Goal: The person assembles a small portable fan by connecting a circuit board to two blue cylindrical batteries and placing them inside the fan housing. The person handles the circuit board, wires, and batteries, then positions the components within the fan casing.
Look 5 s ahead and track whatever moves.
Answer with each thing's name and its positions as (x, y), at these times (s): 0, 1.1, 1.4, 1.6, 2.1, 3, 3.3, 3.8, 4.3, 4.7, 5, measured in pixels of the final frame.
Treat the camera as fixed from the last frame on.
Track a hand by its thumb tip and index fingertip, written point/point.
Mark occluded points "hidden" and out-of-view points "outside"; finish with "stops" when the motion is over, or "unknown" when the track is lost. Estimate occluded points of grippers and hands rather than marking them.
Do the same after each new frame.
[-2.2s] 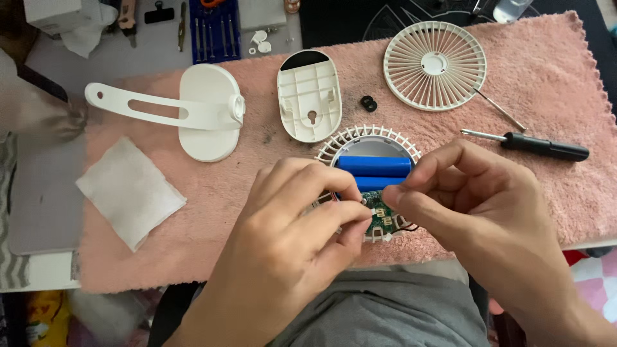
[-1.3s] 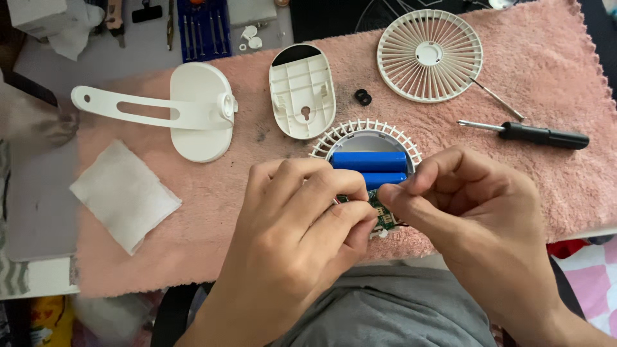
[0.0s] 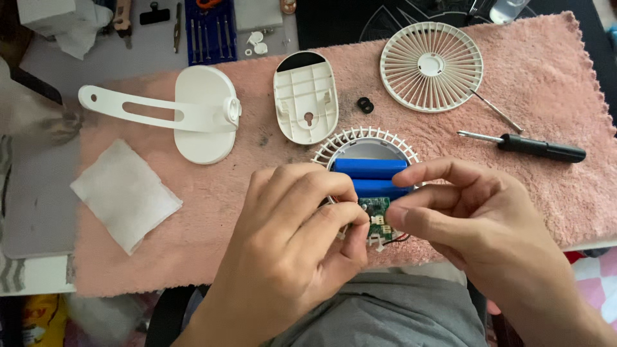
green circuit board: (376, 218) (369, 212) (373, 213) (372, 211) (371, 213) (364, 213) stops
red and black battery wire with white plug: hidden (357, 208) (364, 213) (365, 212) (360, 210) (351, 210) (349, 210) (344, 210) stops
left hand: (359, 214)/(354, 223) (353, 223)/(345, 222) (379, 235)/(369, 222) (378, 232)/(372, 218) (372, 232)/(372, 216) (370, 231)/(369, 216) (369, 232)/(368, 212) (371, 234)/(369, 216) (374, 237)/(374, 219) (373, 237)/(374, 220) (371, 232)/(367, 222)
right hand: (394, 211)/(394, 183) (393, 203)/(418, 195) (399, 209)/(426, 201) (399, 211)/(429, 200) (397, 214)/(423, 208) (390, 214)/(427, 208) (390, 214)/(425, 209) (392, 218)/(430, 211) (392, 216)/(425, 215) (391, 212)/(426, 219) (392, 209)/(427, 212)

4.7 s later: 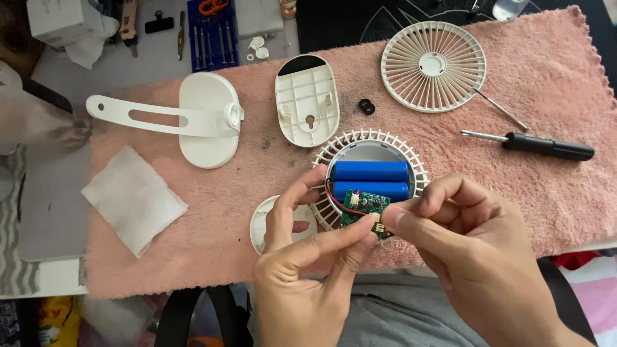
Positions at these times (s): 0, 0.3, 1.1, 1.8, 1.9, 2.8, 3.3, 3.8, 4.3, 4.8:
green circuit board: (365, 210) (365, 208) (358, 216) (358, 228) (356, 231) (359, 222) (358, 225) (358, 223) (367, 218) (367, 219)
red and black battery wire with white plug: (345, 209) (349, 205) (339, 213) (347, 222) (346, 225) (346, 217) (350, 218) (347, 217) (356, 215) (360, 217)
red and black motor wire with white plug: (395, 237) (395, 237) (395, 237) (409, 220) (408, 221) (405, 202) (409, 205) (402, 212) (400, 218) (403, 213)
left hand: (375, 236)/(374, 219) (372, 231)/(368, 221) (365, 248)/(351, 193) (374, 260)/(367, 206) (368, 260)/(363, 210) (369, 256)/(361, 196) (374, 248)/(368, 209) (376, 243)/(368, 206) (383, 229)/(376, 194) (384, 224)/(376, 199)
right hand: (393, 211)/(428, 218) (394, 208)/(429, 210) (372, 257)/(383, 238) (409, 223)/(402, 218) (411, 228)/(403, 220) (403, 213)/(409, 210) (415, 234)/(403, 230) (398, 222)/(410, 219) (402, 225)/(419, 236) (400, 222)/(423, 237)

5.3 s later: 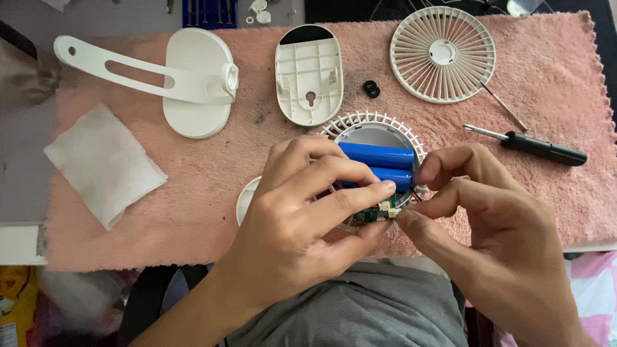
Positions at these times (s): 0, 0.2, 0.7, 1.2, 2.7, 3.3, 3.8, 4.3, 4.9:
red and black battery wire with white plug: hidden hidden hidden (370, 209) (371, 208) hidden hidden hidden (364, 194)
red and black motor wire with white plug: (415, 197) (416, 198) (417, 198) (418, 203) (427, 212) (432, 210) (432, 211) (429, 210) (424, 215)
left hand: (390, 212)/(390, 188) (388, 213)/(389, 191) (384, 224)/(394, 196) (393, 225)/(391, 190) (393, 230)/(391, 189) (388, 234)/(394, 192) (388, 234)/(396, 194) (389, 234)/(392, 190) (386, 226)/(374, 178)
right hand: (403, 218)/(417, 234) (400, 220)/(412, 236) (403, 230)/(405, 241) (410, 236)/(401, 215) (414, 216)/(415, 224) (411, 218)/(406, 227) (410, 222)/(405, 229) (410, 225)/(405, 224) (390, 228)/(395, 193)

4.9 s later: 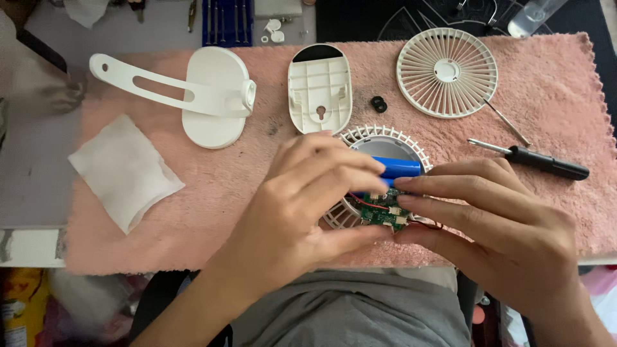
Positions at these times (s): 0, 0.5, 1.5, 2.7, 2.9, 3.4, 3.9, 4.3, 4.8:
green circuit board: (384, 209) (384, 201) (378, 202) (390, 192) (386, 196) (395, 188) (393, 188) (388, 195) (386, 199)
red and black battery wire with white plug: (371, 204) (376, 204) (364, 200) (365, 183) (361, 185) (366, 179) (369, 182) (368, 190) (366, 194)
left hand: (392, 235)/(381, 189) (367, 207)/(358, 209) (380, 238)/(382, 186) (360, 188)/(377, 169) (367, 210)/(382, 168) (373, 207)/(392, 157) (377, 192)/(397, 153) (359, 199)/(387, 159) (361, 207)/(390, 177)
right hand: (395, 237)/(400, 204) (391, 221)/(399, 200) (402, 212)/(406, 187) (417, 191)/(423, 190) (415, 196)/(420, 191) (426, 185)/(429, 188) (423, 194)/(425, 191) (417, 200)/(418, 196) (416, 202)/(420, 203)

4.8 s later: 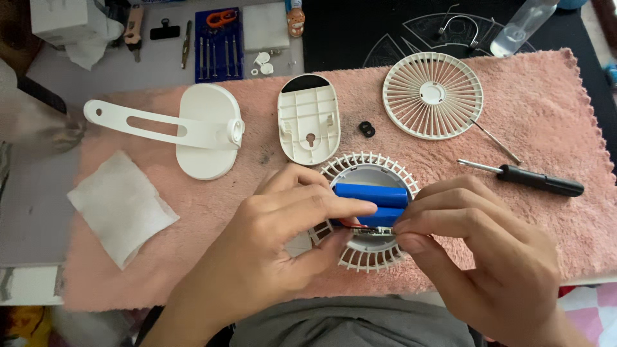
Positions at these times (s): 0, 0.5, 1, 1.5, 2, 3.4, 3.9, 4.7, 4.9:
green circuit board: (373, 230) (372, 230) (382, 223) (381, 223) (382, 226) (382, 228) (390, 220) (385, 224) (382, 228)
red and black battery wire with white plug: (353, 226) (353, 224) (360, 218) (357, 216) (356, 221) (360, 220) (358, 209) (362, 214) (353, 215)
left hand: (350, 239)/(375, 209) (344, 236)/(366, 215) (361, 230)/(379, 206) (362, 223)/(384, 205) (360, 230)/(383, 203) (350, 233)/(383, 205) (358, 240)/(376, 196) (342, 231)/(347, 231) (347, 244)/(355, 238)
right hand: (403, 233)/(408, 233) (399, 234)/(406, 231) (411, 227)/(422, 227) (417, 222)/(421, 225) (415, 224)/(422, 225) (423, 224)/(418, 217) (426, 206)/(424, 210) (423, 214)/(428, 212) (424, 214)/(428, 210)

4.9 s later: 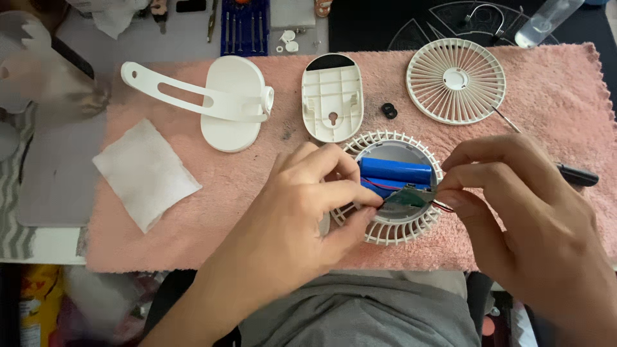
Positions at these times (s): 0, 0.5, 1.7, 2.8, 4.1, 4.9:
green circuit board: (408, 200) (410, 202) (395, 212) (400, 203) (408, 193) (413, 195)
left hand: (374, 212)/(381, 207) (385, 235)/(388, 215) (375, 210)/(378, 204) (377, 207)/(386, 184) (385, 211)/(384, 211) (392, 208)/(380, 228)
right hand: (450, 188)/(453, 185) (449, 191)/(451, 191) (408, 249)/(415, 220) (420, 213)/(433, 202) (430, 197)/(441, 187) (438, 200)/(446, 196)

